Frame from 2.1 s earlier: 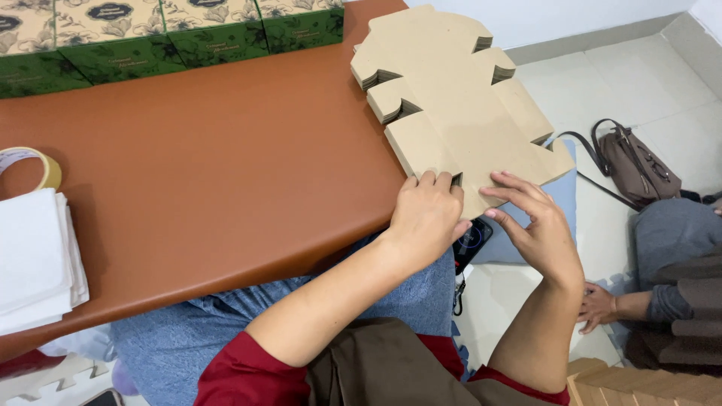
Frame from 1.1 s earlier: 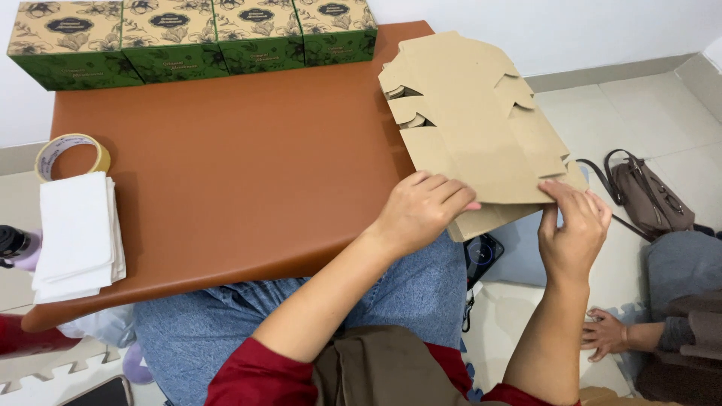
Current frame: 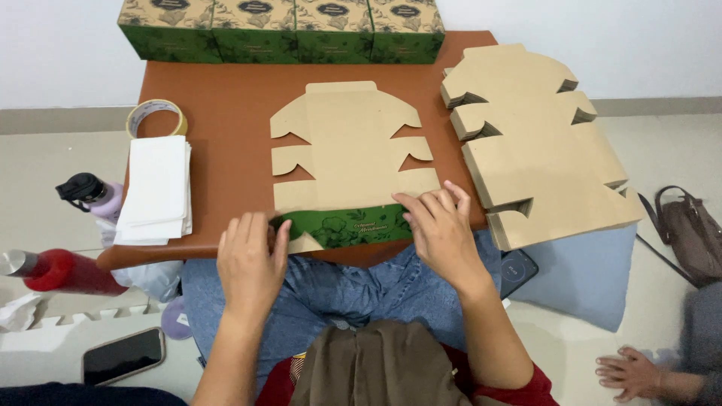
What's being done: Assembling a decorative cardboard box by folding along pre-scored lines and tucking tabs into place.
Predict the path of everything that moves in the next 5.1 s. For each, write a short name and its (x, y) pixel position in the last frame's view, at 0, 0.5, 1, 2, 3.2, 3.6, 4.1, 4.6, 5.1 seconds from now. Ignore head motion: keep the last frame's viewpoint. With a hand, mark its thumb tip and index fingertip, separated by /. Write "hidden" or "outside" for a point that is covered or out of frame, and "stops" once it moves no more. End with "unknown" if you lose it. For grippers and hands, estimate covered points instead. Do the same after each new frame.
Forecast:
green and kraft floral cardboard box: (352, 167) (352, 166) (354, 167) (346, 196) (348, 174) (348, 170) (345, 185) stops
left hand: (291, 222)/(274, 231) (345, 247)/(352, 215) (341, 253)/(330, 208) (276, 273)/(286, 251) (275, 207)/(282, 191) (313, 214)/(292, 184) (348, 192)/(330, 154) (351, 193)/(348, 163) (350, 193)/(347, 164)
right hand: (407, 210)/(394, 194) (397, 211)/(383, 197) (317, 264)/(332, 218) (450, 255)/(441, 239) (289, 253)/(284, 205) (393, 193)/(397, 160) (380, 232)/(390, 202) (382, 218)/(389, 185) (372, 182)/(384, 152)

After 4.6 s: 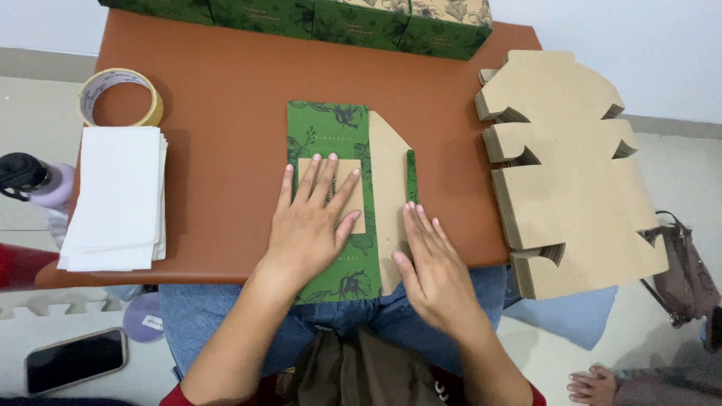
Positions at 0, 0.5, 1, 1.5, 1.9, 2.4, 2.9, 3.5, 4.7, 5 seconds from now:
green and kraft floral cardboard box: (350, 203) (351, 202) (353, 210) (375, 203) (374, 204) (348, 212) (343, 209) (339, 212) (341, 114) (343, 117)
left hand: (358, 213)/(356, 172) (358, 212)/(356, 173) (385, 249)/(377, 227) (281, 226)/(283, 197) (295, 232)/(286, 188) (302, 239)/(338, 195) (322, 242)/(344, 210) (323, 241)/(345, 211) (350, 213)/(363, 174) (315, 190)/(321, 148)
right hand: (397, 252)/(406, 210) (386, 205)/(402, 165) (418, 251)/(414, 240) (488, 216)/(486, 201) (498, 190)/(506, 168) (338, 256)/(338, 241) (390, 221)/(394, 184) (362, 288)/(375, 205) (415, 66)/(433, 14) (438, 169)/(434, 159)

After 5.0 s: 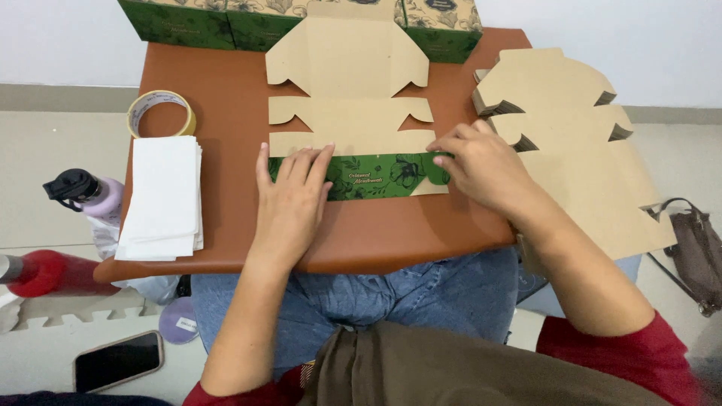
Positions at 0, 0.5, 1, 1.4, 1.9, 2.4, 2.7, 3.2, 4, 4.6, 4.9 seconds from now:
green and kraft floral cardboard box: (352, 118) (363, 145) (362, 145) (362, 145) (360, 147) (357, 146) (358, 147) (362, 144) (361, 151) (374, 172) (376, 173)
left hand: (329, 185)/(333, 145) (331, 255)/(343, 247) (381, 259)/(371, 209) (387, 261)/(388, 231) (381, 257)/(384, 232) (314, 250)/(282, 214) (324, 255)/(278, 215) (381, 301)/(347, 246) (345, 250)/(346, 232) (352, 271)/(327, 245) (353, 273)/(342, 236)
right hand: (441, 161)/(437, 153) (455, 245)/(448, 238) (396, 273)/(411, 236) (394, 265)/(396, 228) (386, 255)/(385, 211) (377, 264)/(374, 222) (376, 262)/(375, 223) (377, 263)/(378, 219) (398, 256)/(387, 232) (415, 259)/(434, 232) (413, 260)/(431, 230)

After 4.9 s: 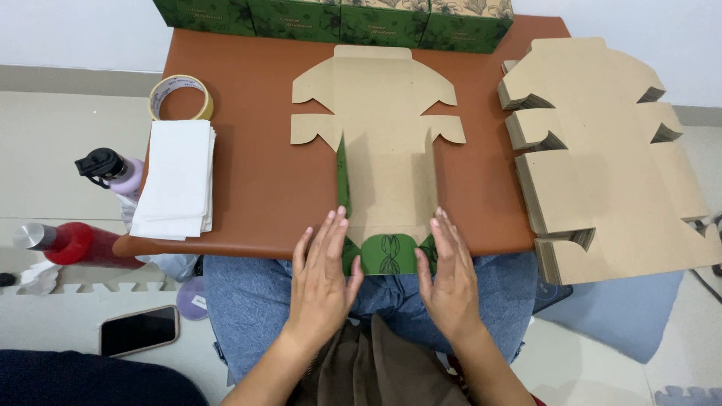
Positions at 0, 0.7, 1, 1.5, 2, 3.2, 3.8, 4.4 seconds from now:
left hand: (355, 260)/(343, 221) (367, 198)/(367, 172) (365, 173)/(367, 152) (364, 175)/(364, 153) (365, 174)/(343, 124) (349, 134)/(336, 85) (358, 102)/(350, 91) (347, 86)/(356, 63)
right hand: (417, 251)/(435, 220) (425, 208)/(408, 178) (420, 187)/(409, 152) (415, 178)/(405, 153) (414, 162)/(414, 132) (411, 120)/(406, 97) (410, 110)/(403, 88) (419, 78)/(406, 57)

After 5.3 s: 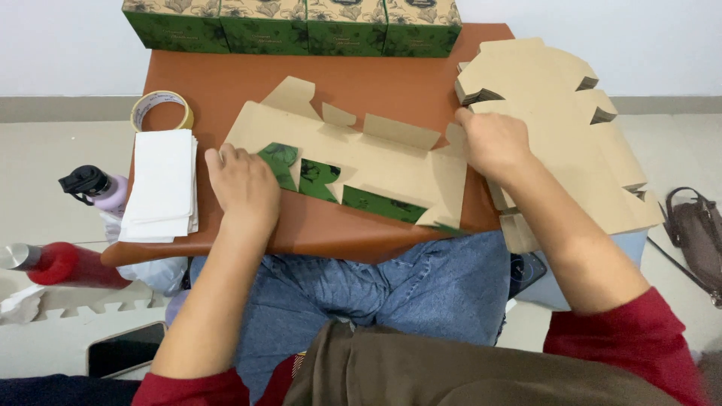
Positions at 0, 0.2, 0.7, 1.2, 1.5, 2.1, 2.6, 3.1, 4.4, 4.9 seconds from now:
green and kraft floral cardboard box: (347, 161) (345, 158) (339, 156) (341, 161) (341, 158) (339, 158) (341, 158) (340, 156) (344, 165) (310, 167)
left hand: (257, 164)/(253, 166) (262, 187)/(252, 189) (346, 203)/(338, 156) (401, 196)/(410, 186) (392, 195)/(403, 192) (396, 192)/(407, 194) (401, 192)/(412, 193) (405, 186)/(415, 190) (322, 239)/(329, 220) (318, 260)/(319, 253)
right hand: (474, 136)/(465, 124) (460, 120)/(451, 99) (486, 145)/(476, 128) (479, 202)/(470, 195) (459, 197)/(454, 195) (446, 188)/(443, 188) (445, 188)/(444, 189) (436, 196)/(436, 197) (413, 254)/(409, 248) (362, 240)/(342, 205)

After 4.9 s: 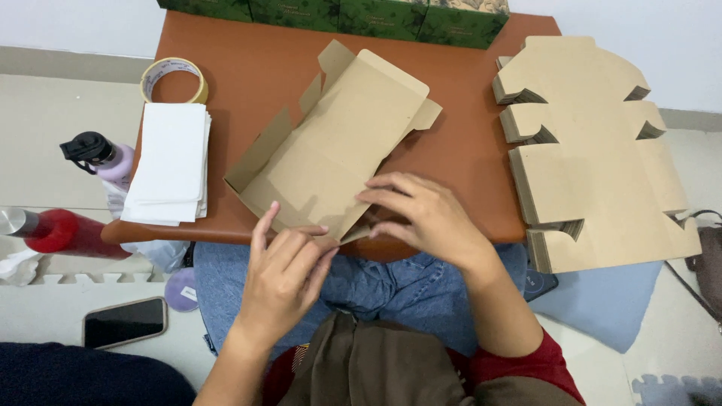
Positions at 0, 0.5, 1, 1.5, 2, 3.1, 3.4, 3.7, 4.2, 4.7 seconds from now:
green and kraft floral cardboard box: (329, 152) (382, 165) (384, 163) (387, 164) (387, 162) (378, 145) (378, 141) (369, 145) (363, 126) (370, 136)
left hand: (330, 252)/(332, 245) (316, 228)/(308, 227) (323, 225)/(315, 230) (331, 211)/(332, 198) (335, 211)/(331, 209) (348, 216)/(345, 216) (348, 214)/(346, 214) (311, 218)/(334, 208) (356, 212)/(373, 206) (353, 193)/(367, 188)
right hand: (377, 234)/(360, 196) (362, 219)/(364, 213) (358, 215)/(366, 213) (372, 213)/(374, 203) (434, 209)/(423, 197) (391, 198)/(381, 202) (378, 201)/(365, 203) (400, 193)/(383, 199) (405, 202)/(394, 173) (385, 226)/(396, 214)

